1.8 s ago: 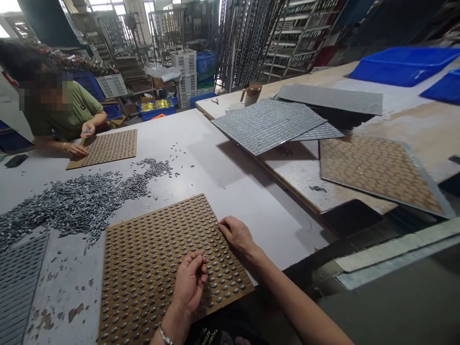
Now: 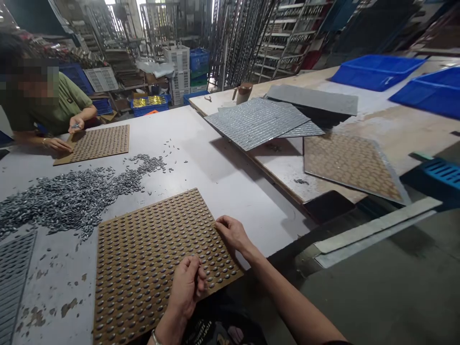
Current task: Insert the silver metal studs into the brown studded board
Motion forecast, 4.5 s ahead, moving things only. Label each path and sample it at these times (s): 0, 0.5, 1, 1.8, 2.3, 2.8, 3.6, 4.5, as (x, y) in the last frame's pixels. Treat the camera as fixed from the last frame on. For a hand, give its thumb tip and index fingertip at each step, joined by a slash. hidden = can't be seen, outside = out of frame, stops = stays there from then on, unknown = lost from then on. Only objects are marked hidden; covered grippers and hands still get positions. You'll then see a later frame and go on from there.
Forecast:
left hand: (199, 254)/(199, 263) (202, 255)/(200, 256) (205, 257)/(202, 258) (202, 253)/(198, 254) (215, 256)/(216, 262) (202, 255)/(202, 256) (198, 257)/(198, 257) (198, 259)/(198, 259)
right hand: (217, 222)/(216, 225) (216, 221)/(214, 224) (215, 221)/(215, 218) (212, 223)/(211, 224) (216, 257)/(216, 260) (222, 221)/(224, 225) (219, 224)/(217, 224) (218, 223)/(217, 225)

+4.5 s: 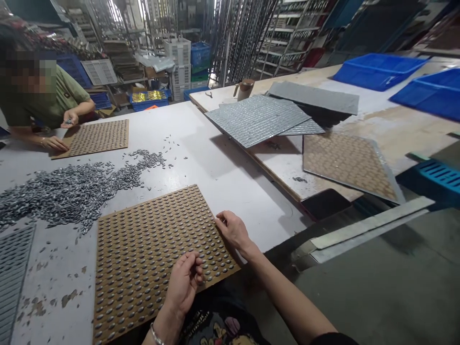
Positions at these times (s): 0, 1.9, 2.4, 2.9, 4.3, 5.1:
handful of silver metal studs: hidden hidden hidden (31, 218) (199, 287) (199, 281)
left hand: (197, 253)/(197, 254) (84, 202)/(80, 211) unknown
right hand: (216, 219)/(216, 221) (230, 216)/(231, 223) (230, 215)/(230, 220) (228, 216)/(229, 222) (222, 235)/(220, 236) (220, 225)/(218, 225)

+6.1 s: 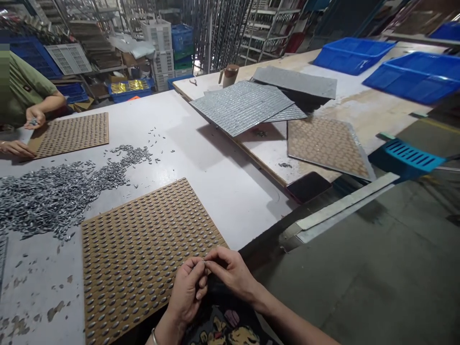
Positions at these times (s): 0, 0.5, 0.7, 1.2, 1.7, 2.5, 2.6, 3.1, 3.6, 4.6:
handful of silver metal studs: (203, 267) (191, 271) (190, 271) (190, 271) (189, 271) (185, 271) (185, 272) (186, 271) (190, 268) (201, 272)
left hand: (203, 261)/(203, 267) (202, 262)/(201, 268) (200, 261)/(200, 268) (199, 258)/(199, 265) (200, 259)/(200, 266) (196, 261)/(196, 266) (196, 261)/(196, 266) (196, 262)/(197, 266) (196, 262)/(197, 261) (201, 251)/(202, 254)
right hand: (207, 263)/(205, 264) (217, 226)/(213, 226) (214, 223)/(210, 223) (214, 219)/(215, 222) (213, 219)/(214, 223) (205, 222)/(204, 224) (204, 221)/(204, 224) (201, 224)/(200, 226) (200, 223)/(200, 227) (216, 224)/(216, 227)

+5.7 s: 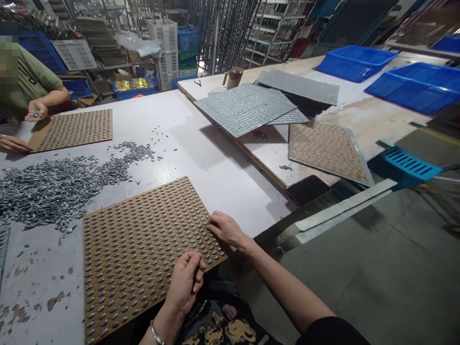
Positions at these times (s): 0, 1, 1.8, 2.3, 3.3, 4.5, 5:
handful of silver metal studs: (195, 275) (208, 268) (204, 272) (203, 271) (216, 290) (204, 278) (202, 278)
left hand: (200, 252)/(199, 260) (211, 258)/(208, 266) (207, 251)/(207, 251) (205, 251)/(205, 260) (233, 308)/(232, 280) (211, 260)/(211, 261) (210, 260)/(209, 260)
right hand: (209, 226)/(207, 227) (215, 262)/(212, 264) (220, 226)/(219, 231) (219, 226)/(220, 231) (227, 293)/(223, 296) (227, 227)/(223, 228) (220, 231)/(219, 232)

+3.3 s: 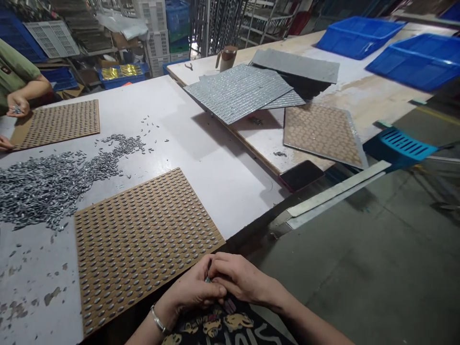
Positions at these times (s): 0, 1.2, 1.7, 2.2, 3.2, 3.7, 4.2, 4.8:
handful of silver metal studs: (208, 278) (196, 267) (195, 268) (196, 268) (198, 268) (204, 269) (210, 270) (205, 273)
left hand: (224, 293)/(224, 268) (203, 250)/(203, 250) (202, 250)/(201, 250) (200, 246)/(207, 251) (204, 248)/(205, 254) (205, 247)/(212, 257) (214, 254)/(213, 265) (208, 252)/(208, 256)
right hand: (218, 280)/(214, 284) (219, 217)/(215, 218) (213, 221)/(212, 222) (205, 263)/(201, 261) (217, 226)/(214, 227) (209, 270)/(208, 273) (220, 261)/(216, 265) (219, 227)/(219, 232)

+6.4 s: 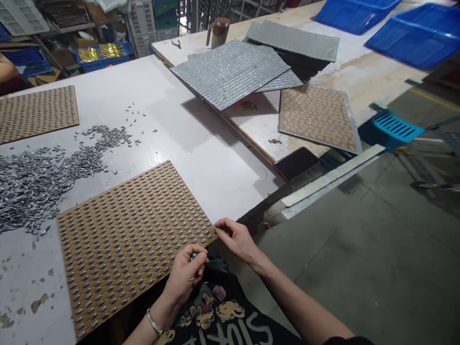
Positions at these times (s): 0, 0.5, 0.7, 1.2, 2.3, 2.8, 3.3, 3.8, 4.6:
handful of silver metal studs: (195, 256) (195, 256) (195, 255) (194, 255) (200, 270) (199, 270) (198, 272) (190, 274) (179, 278)
left hand: (206, 251)/(205, 253) (205, 252)/(205, 253) (205, 251)/(204, 251) (204, 251)/(203, 252) (205, 249)/(207, 251) (204, 248)/(203, 255) (203, 248)/(203, 255) (194, 250)/(195, 256) (181, 254)/(184, 259)
right hand: (218, 229)/(216, 230) (222, 229)/(216, 228) (218, 228)/(215, 231) (213, 226)/(214, 232) (222, 232)/(222, 238) (219, 229)/(219, 235) (219, 231)/(218, 235) (214, 225)/(214, 227) (207, 226)/(205, 227)

